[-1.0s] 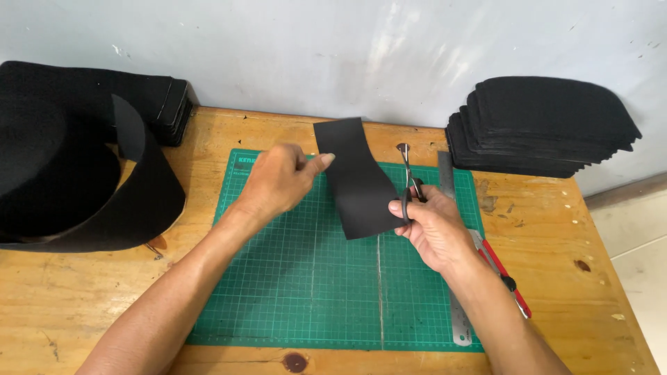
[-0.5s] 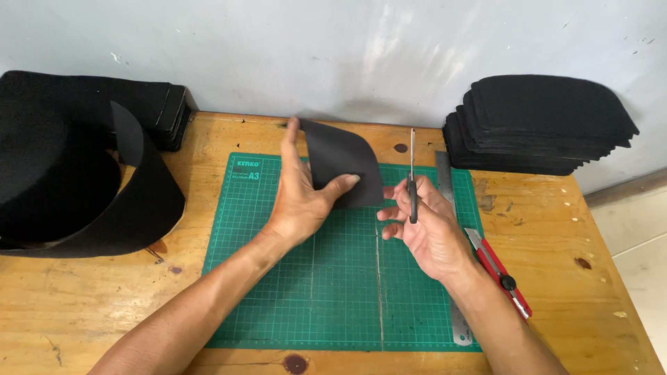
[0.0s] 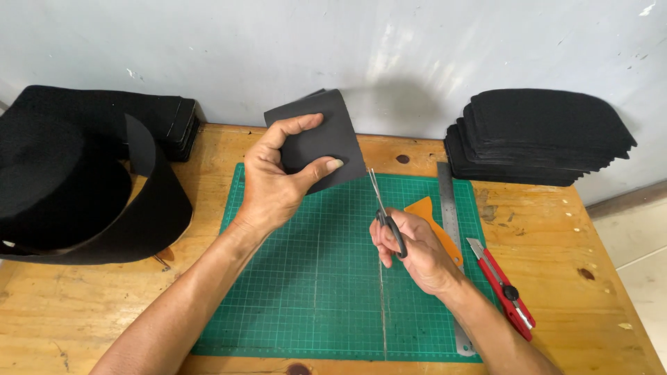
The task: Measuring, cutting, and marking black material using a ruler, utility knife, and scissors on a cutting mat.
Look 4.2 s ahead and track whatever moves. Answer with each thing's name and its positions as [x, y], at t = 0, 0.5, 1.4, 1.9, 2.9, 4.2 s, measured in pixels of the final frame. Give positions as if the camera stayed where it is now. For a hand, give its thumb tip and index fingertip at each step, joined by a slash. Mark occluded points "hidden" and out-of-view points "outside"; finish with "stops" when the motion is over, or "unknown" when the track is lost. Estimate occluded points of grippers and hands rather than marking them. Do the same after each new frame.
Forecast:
small black rectangular sheet: [318, 142] [327, 150] [331, 154] [330, 152] [332, 157] [336, 166]
left hand: [339, 162]/[317, 114] [344, 169]/[327, 124] [348, 173]/[331, 130] [346, 172]/[328, 128] [352, 177]/[332, 131] [358, 184]/[345, 149]

